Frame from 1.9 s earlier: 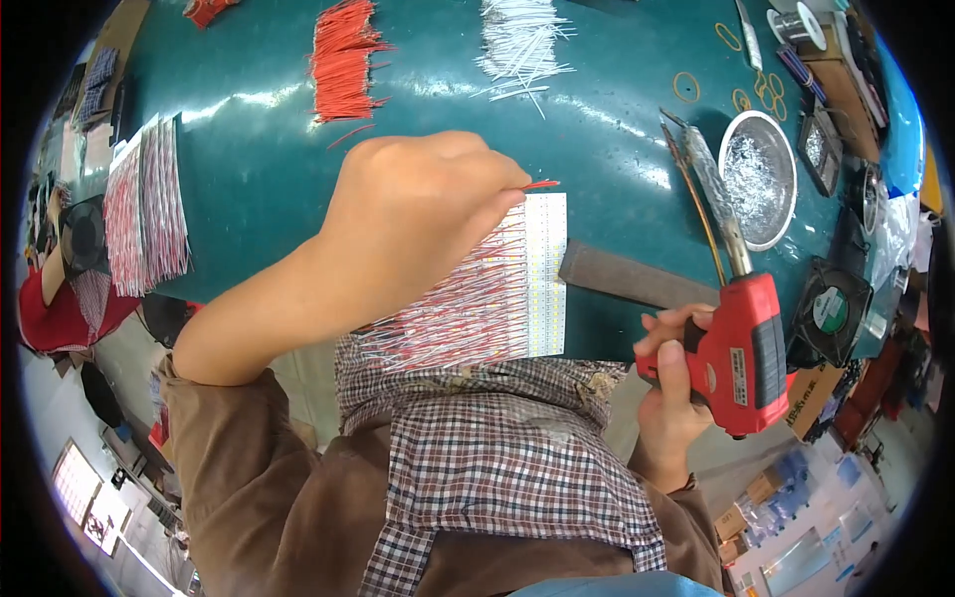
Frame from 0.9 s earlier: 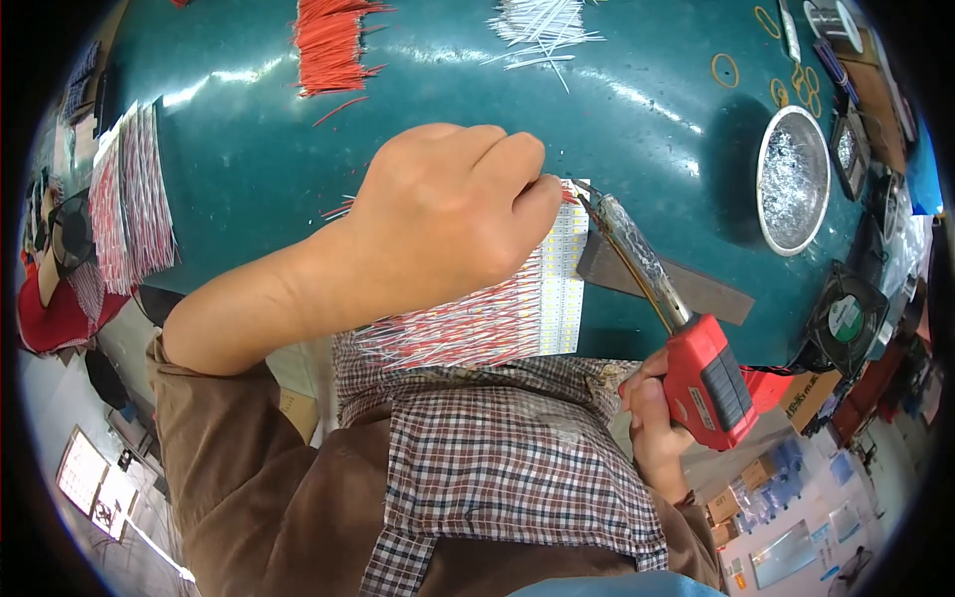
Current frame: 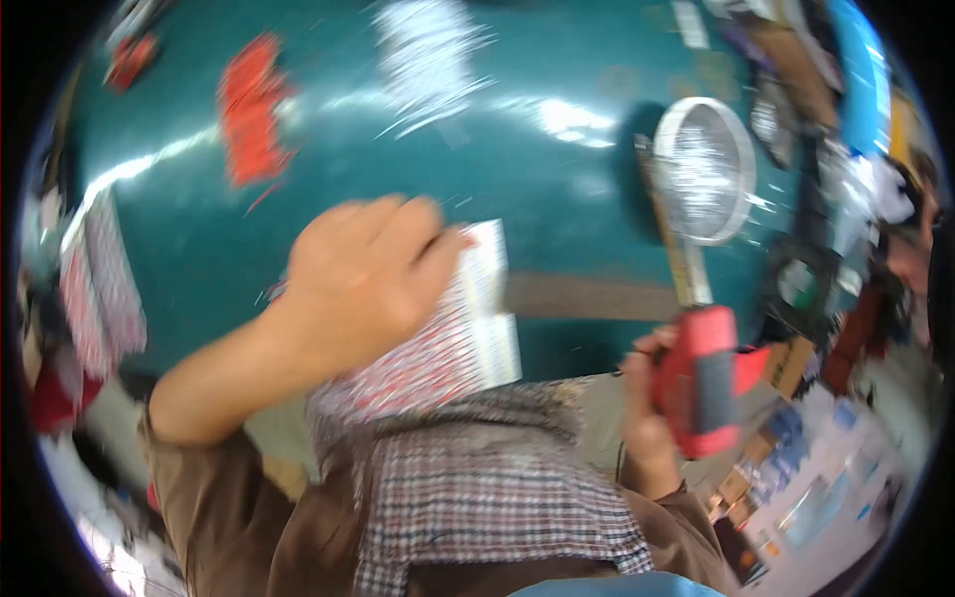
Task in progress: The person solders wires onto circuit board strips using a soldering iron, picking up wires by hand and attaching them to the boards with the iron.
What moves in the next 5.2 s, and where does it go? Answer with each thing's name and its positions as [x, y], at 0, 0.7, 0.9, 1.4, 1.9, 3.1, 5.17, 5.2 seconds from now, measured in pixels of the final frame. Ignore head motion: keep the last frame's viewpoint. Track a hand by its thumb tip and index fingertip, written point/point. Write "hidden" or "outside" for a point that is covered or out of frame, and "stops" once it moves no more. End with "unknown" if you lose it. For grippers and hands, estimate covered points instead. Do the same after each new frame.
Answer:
red soldering gun: [697, 328] [547, 278] [575, 256] [576, 307] [542, 329] [546, 289] [508, 269] [511, 269]
small bunch of red wires: [466, 239] [447, 238] [439, 240] [486, 308] hidden hidden hidden hidden
left hand: [435, 259]/[452, 237] [417, 247]/[434, 237] [406, 245]/[422, 238] [478, 319]/[477, 305] [483, 326]/[484, 312] [467, 353]/[455, 351] [464, 356]/[470, 336] [463, 355]/[470, 336]
right hand: [627, 358]/[650, 339] [592, 319]/[605, 290] [607, 306]/[628, 275] [524, 396]/[603, 329] [510, 399]/[587, 342] [525, 376]/[586, 322] [505, 374]/[564, 313] [507, 375]/[568, 313]

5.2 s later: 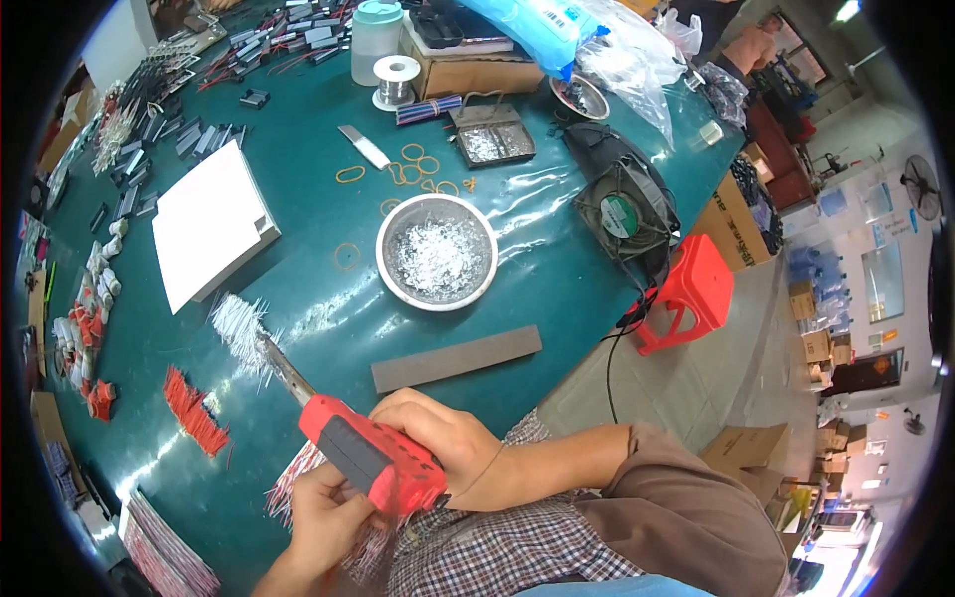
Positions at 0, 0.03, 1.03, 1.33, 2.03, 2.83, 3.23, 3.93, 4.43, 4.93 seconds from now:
red soldering gun: [336, 425] [337, 425] [497, 351] [502, 392] [507, 401] [502, 404] [503, 400] [514, 404] stops
left hand: [384, 485]/[384, 471] [383, 484]/[385, 471] [330, 455]/[327, 445] [337, 456]/[333, 434] [335, 444]/[331, 426] [338, 446]/[334, 428] stops
right hand: [397, 481]/[376, 429] [397, 481]/[377, 428] [483, 435]/[474, 382] [515, 462]/[491, 418] [507, 452]/[509, 442] [500, 456]/[506, 445] [501, 452]/[506, 443] [509, 457]/[512, 446] [507, 458]/[514, 450] [513, 454]/[508, 436]

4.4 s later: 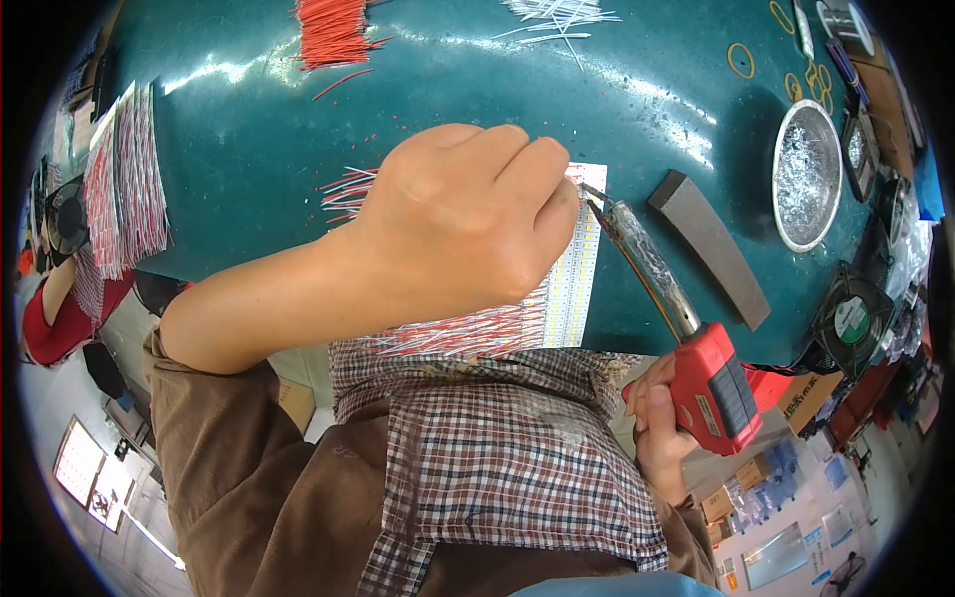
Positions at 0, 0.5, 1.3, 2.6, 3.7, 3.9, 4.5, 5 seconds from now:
red soldering gun: [700, 351] [716, 358] [702, 358] [701, 365] [703, 367] [709, 368] [697, 371] [701, 369]
left hand: [526, 204]/[550, 186] [527, 206]/[552, 188] [534, 211]/[554, 196] [531, 231]/[561, 211] [526, 232]/[555, 211] [530, 226]/[556, 206] [526, 243]/[566, 219] [530, 237]/[561, 218]
right hand: [648, 387]/[652, 381] [662, 394]/[668, 368] [651, 393]/[654, 379] [651, 404]/[653, 380] [652, 401]/[653, 394] [658, 401]/[658, 394] [646, 406]/[649, 388] [649, 404]/[650, 394]

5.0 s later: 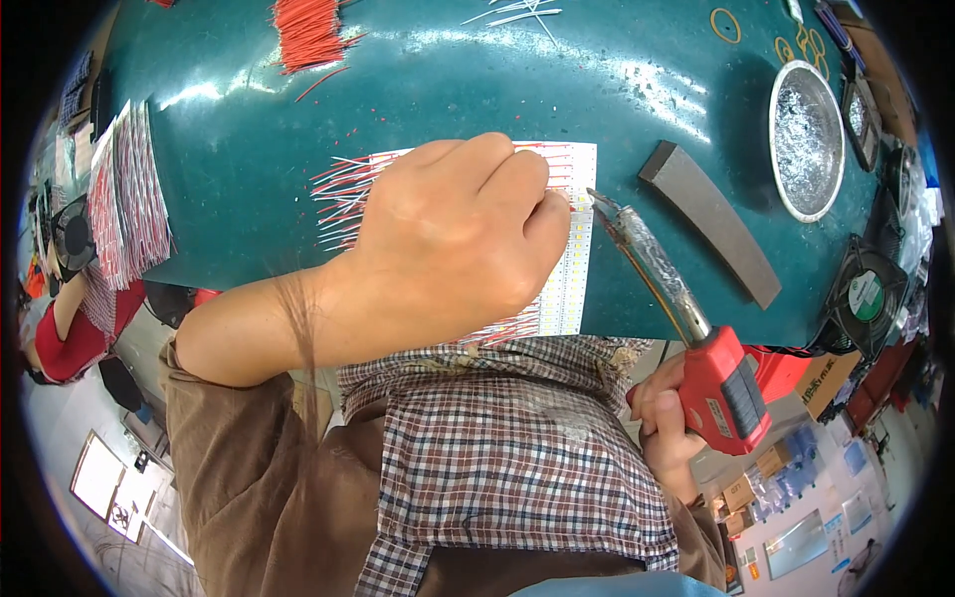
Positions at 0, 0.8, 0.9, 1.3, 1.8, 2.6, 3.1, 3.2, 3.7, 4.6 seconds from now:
red soldering gun: [710, 352] [702, 360] [700, 361] [705, 360] [717, 364] [693, 364] [708, 367] [708, 368] [693, 370] [709, 376]
left hand: [518, 220]/[548, 199] [511, 235]/[552, 204] [511, 234]/[553, 203] [513, 234]/[551, 202] [510, 246]/[553, 213] [511, 241]/[549, 212] [514, 241]/[554, 210] [513, 247]/[555, 217] [514, 248]/[555, 221] [513, 260]/[551, 236]
right hand: [657, 390]/[658, 380] [651, 400]/[654, 380] [649, 399]/[652, 386] [652, 397]/[654, 388] [667, 400]/[665, 381] [645, 402]/[646, 398] [661, 406]/[661, 378] [662, 410]/[663, 375] [644, 408]/[644, 404] [662, 413]/[656, 402]

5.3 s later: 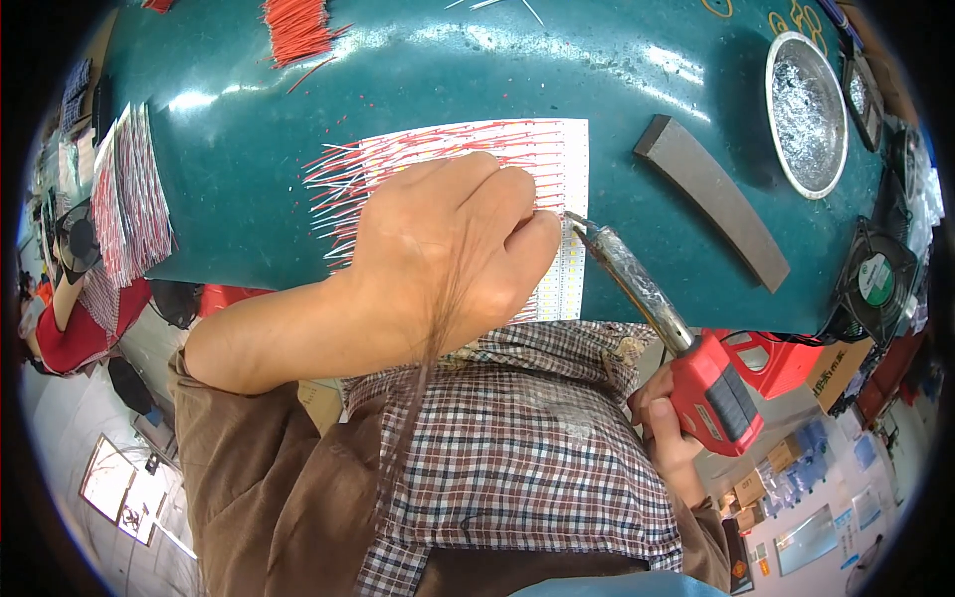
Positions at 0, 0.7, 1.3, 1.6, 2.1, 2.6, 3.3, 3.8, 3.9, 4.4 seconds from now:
red soldering gun: [697, 360] [696, 361] [818, 386] [850, 366] [754, 381] [696, 374] stops
left hand: [506, 240]/[542, 215] [502, 243]/[540, 214] [504, 246]/[542, 218] [509, 240]/[522, 223] [510, 239]/[542, 221] [506, 253]/[545, 225] [509, 252]/[545, 225] [507, 252]/[546, 224] [507, 253]/[545, 224] [504, 253]/[540, 230]
right hand: [646, 400]/[645, 398] [647, 402]/[651, 396] [757, 405]/[754, 384] [800, 340]/[809, 321] [702, 416]/[716, 375] [643, 409]/[639, 404] [642, 408]/[638, 401] [648, 411]/[652, 408] [647, 412]/[651, 408] [645, 415]/[648, 398]

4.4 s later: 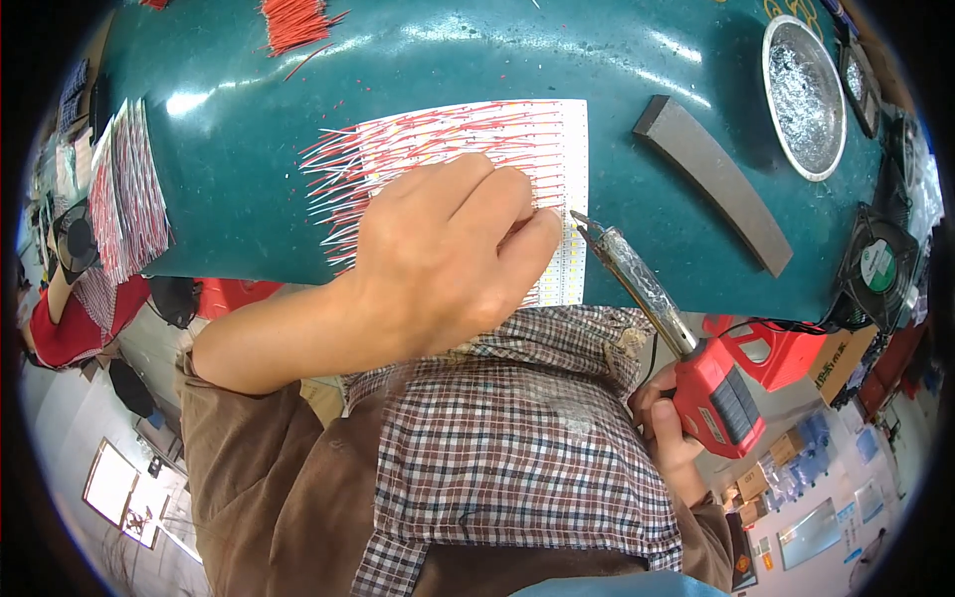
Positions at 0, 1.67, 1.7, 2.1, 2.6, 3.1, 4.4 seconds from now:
red soldering gun: [703, 363] [789, 341] [794, 337] [822, 330] [821, 331] [816, 336] [703, 325]
small bunch of red wires: hidden hidden hidden hidden [275, 5] [271, 45] [607, 285]
white LED board with wires: [480, 142] [443, 167] [443, 165] [432, 189] stops
left hand: [505, 237]/[541, 213] [531, 317]/[599, 217] [534, 317]/[601, 214] [400, 95]/[408, 62] [288, 47]/[279, 42] [256, 61]/[261, 45] [600, 299]/[600, 304]
right hand: [650, 403]/[652, 387] [732, 378]/[727, 363] [735, 375]/[729, 360] [763, 359]/[755, 346] [758, 366]/[752, 347] [752, 370]/[743, 352] [620, 364]/[638, 325]

